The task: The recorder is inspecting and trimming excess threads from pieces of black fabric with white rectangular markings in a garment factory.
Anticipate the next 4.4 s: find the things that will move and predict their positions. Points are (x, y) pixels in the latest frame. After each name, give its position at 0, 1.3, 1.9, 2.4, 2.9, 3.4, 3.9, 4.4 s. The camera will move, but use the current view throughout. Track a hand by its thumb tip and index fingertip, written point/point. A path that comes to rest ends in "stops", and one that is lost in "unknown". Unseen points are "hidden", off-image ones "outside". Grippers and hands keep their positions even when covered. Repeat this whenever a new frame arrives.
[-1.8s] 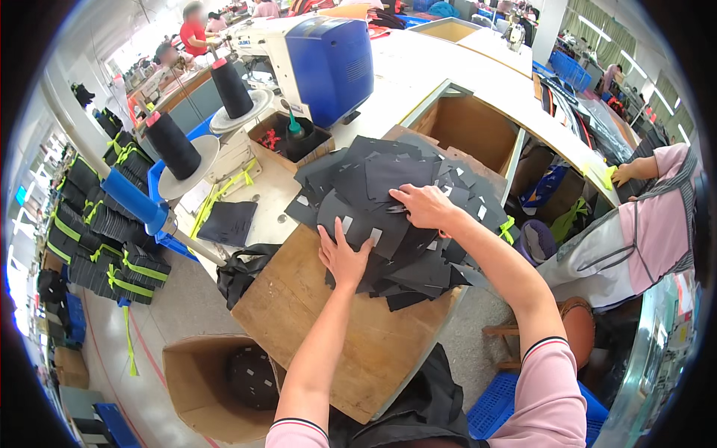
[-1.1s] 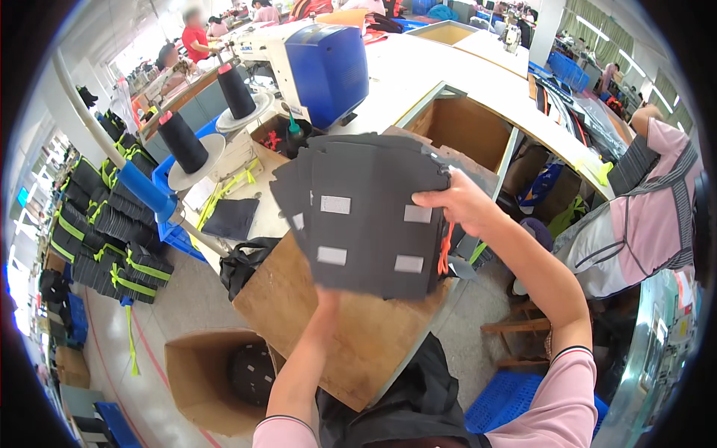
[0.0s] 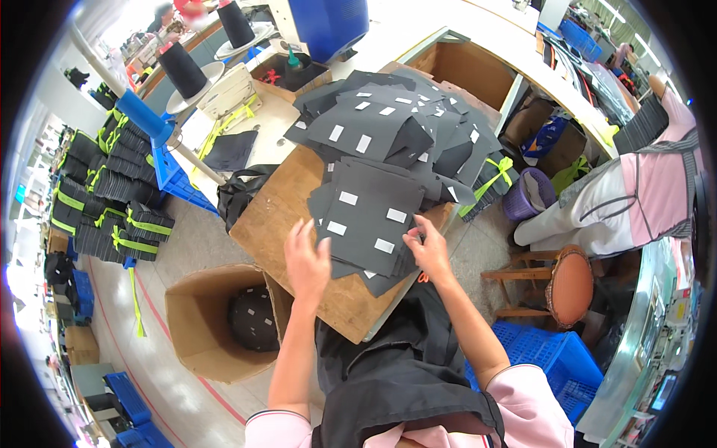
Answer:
thread snips with orange cord: (419, 233) (403, 299) (403, 307) (414, 293) (398, 308) (415, 285) (407, 309) (430, 297)
black fabric piece with white rectangles: (367, 220) (371, 320) (376, 324) (378, 322) (377, 331) (386, 336) (390, 332) (370, 293)
left hand: (328, 243)/(312, 223) (364, 291)/(366, 287) (370, 301)/(372, 298) (372, 300)/(373, 295) (370, 303)/(372, 302) (386, 318)/(384, 307) (380, 311)/(377, 308) (341, 296)/(336, 284)
right hand: (406, 237)/(415, 218) (398, 308)/(400, 287) (404, 313)/(402, 298) (399, 300)/(404, 287) (407, 312)/(402, 301) (400, 302)/(405, 288) (407, 312)/(408, 300) (414, 299)/(426, 302)

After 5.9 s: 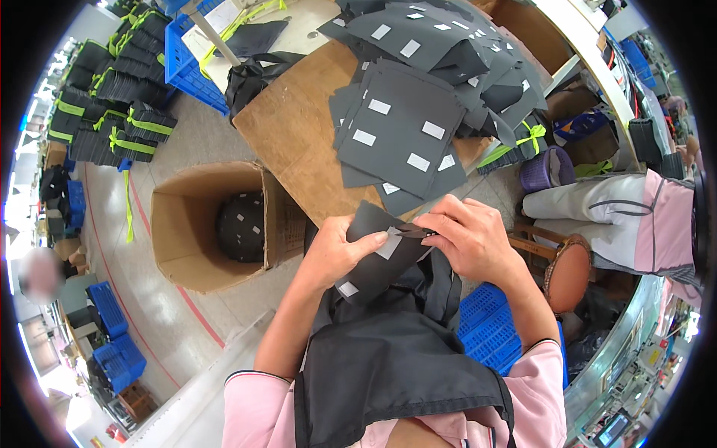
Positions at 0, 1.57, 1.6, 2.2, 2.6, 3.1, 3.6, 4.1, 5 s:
thread snips with orange cord: (418, 232) (427, 205) (424, 208) (406, 233) (406, 225) (448, 174) (425, 152) (430, 175) (415, 235)
black fabric piece with white rectangles: (379, 255) (385, 249) (380, 248) (380, 248) (377, 245) (296, 123) (286, 115) stops
black fabric piece with white rectangles: (400, 128) (400, 128) (400, 128) (400, 128) (400, 128) (400, 128) (394, 136) (399, 165) (372, 254)
left hand: (384, 236)/(383, 232) (379, 223)/(381, 215) (378, 222)/(380, 214) (375, 227)/(373, 216) (375, 226)/(371, 213) (269, 119)/(228, 97) (336, 135)/(320, 112) (369, 171)/(362, 141) (391, 237)/(389, 224)
right hand: (430, 245)/(424, 222) (414, 226)/(421, 210) (414, 219)/(424, 202) (402, 239)/(406, 220) (404, 234)/(404, 219) (432, 173)/(445, 157) (421, 155)/(435, 139) (422, 172)/(431, 159) (412, 242)/(418, 224)

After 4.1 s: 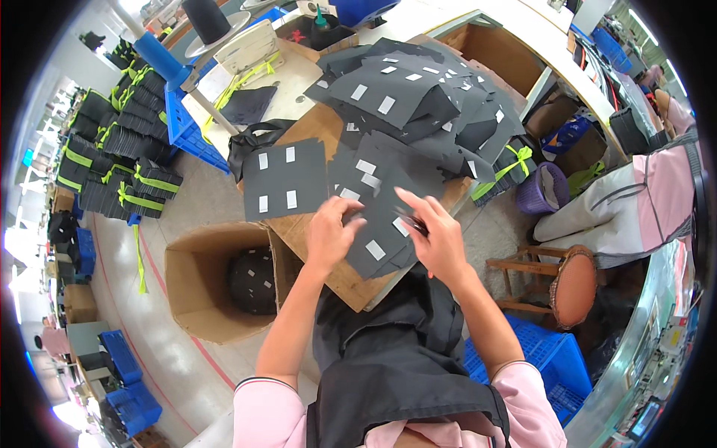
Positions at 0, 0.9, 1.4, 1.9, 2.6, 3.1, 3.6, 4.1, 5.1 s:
thread snips with orange cord: (412, 223) (404, 278) (426, 273) (413, 281) (420, 279) (427, 272) (417, 264) (414, 281) (426, 272)
black fabric piece with white rectangles: (383, 218) (364, 299) (380, 286) (388, 297) (391, 297) (373, 252) (374, 299) (383, 298) (384, 304)
left hand: (361, 225)/(352, 199) (382, 282)/(380, 271) (381, 277)/(378, 265) (384, 277)/(383, 267) (387, 281)/(388, 258) (330, 252)/(327, 231) (396, 295)/(390, 263) (389, 288)/(390, 271) (393, 293)/(393, 277)
right hand: (405, 221)/(412, 208) (402, 284)/(405, 269) (412, 279)/(413, 264) (414, 286)/(417, 272) (422, 285)/(421, 272) (407, 278)/(406, 283) (405, 268)/(410, 253) (411, 287)/(416, 273) (416, 286)/(419, 266)

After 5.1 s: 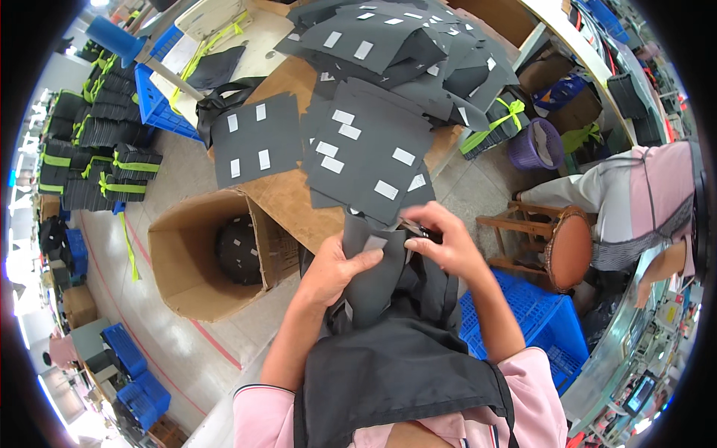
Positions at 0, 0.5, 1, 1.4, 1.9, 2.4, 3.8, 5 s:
thread snips with orange cord: (419, 231) (418, 247) (405, 245) (424, 182) (447, 154) (450, 199) (396, 241) (379, 236)
black fabric piece with white rectangles: (372, 269) (369, 269) (365, 262) (244, 150) stops
black fabric piece with white rectangles: (369, 151) (369, 151) (369, 151) (369, 151) (376, 154) (404, 215) (354, 265) (354, 261)
left hand: (382, 256)/(382, 237) (369, 238)/(358, 225) (367, 239)/(354, 226) (233, 132)/(195, 128) (332, 155)/(298, 108) (404, 198)/(396, 187) (357, 221)/(358, 202) (356, 239)/(348, 227)
right hand: (408, 246)/(410, 224) (413, 253)/(421, 235) (406, 253)/(412, 238) (410, 190)/(426, 164) (429, 154)/(441, 149) (438, 198)/(442, 177) (399, 250)/(398, 234) (378, 241)/(382, 231)

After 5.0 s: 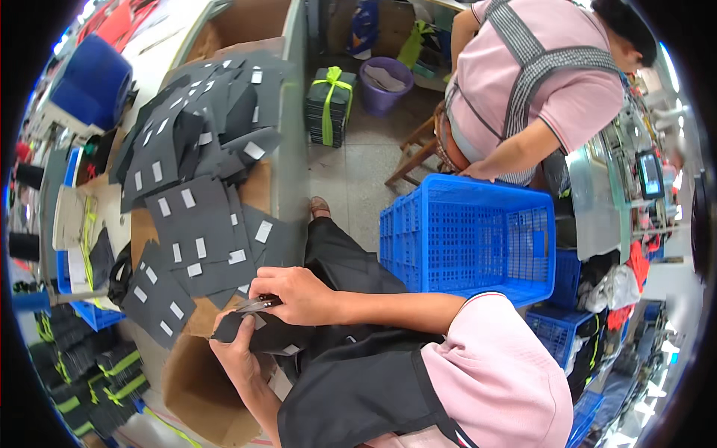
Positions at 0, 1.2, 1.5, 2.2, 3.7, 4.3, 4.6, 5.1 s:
thread snips with orange cord: (260, 304) (314, 251) (290, 262) (281, 301) (301, 270) (245, 302) (247, 300) (244, 233)
black fabric piece with white rectangles: (263, 333) (260, 313) (260, 316) (273, 325) (256, 312) (257, 326) (258, 325) (157, 300)
left hand: (250, 318)/(240, 313) (228, 326)/(217, 328) (231, 322)/(225, 314) (254, 311)/(240, 298) (223, 319)/(210, 304) (237, 323)/(217, 303) (239, 323)/(219, 301) (173, 298)/(142, 297)
right hand: (262, 308)/(259, 298) (295, 272)/(288, 235) (274, 284)/(271, 281) (288, 301)/(273, 286) (296, 284)/(297, 280) (257, 301)/(238, 296) (259, 298)/(241, 293) (243, 242)/(234, 222)

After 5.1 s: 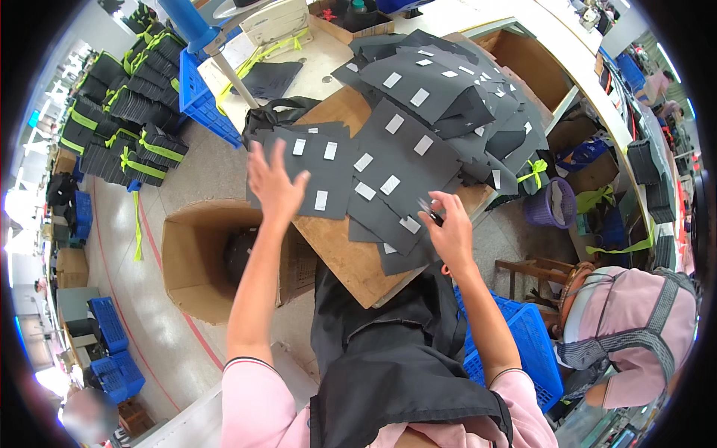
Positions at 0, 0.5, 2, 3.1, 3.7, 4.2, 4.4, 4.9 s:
thread snips with orange cord: (431, 212) (387, 192) (431, 288) (447, 282) (410, 288) (402, 292) (443, 272) (453, 247)
black fabric piece with white rectangles: (398, 155) (401, 153) (380, 308) (380, 317) (356, 310) (360, 312) (359, 299) (375, 252)
left hand: (304, 177)/(279, 145) (330, 189)/(315, 167) (403, 292)/(405, 277) (408, 303)/(409, 287) (372, 293)/(371, 280) (374, 299)/(377, 283) (362, 285)/(363, 268) (319, 321)/(320, 263)
right hand: (422, 215)/(433, 197) (397, 201)/(402, 190) (426, 296)/(432, 279) (437, 291)/(440, 272) (410, 295)/(414, 275) (405, 295)/(405, 282) (432, 273)/(439, 259) (432, 251)/(430, 244)

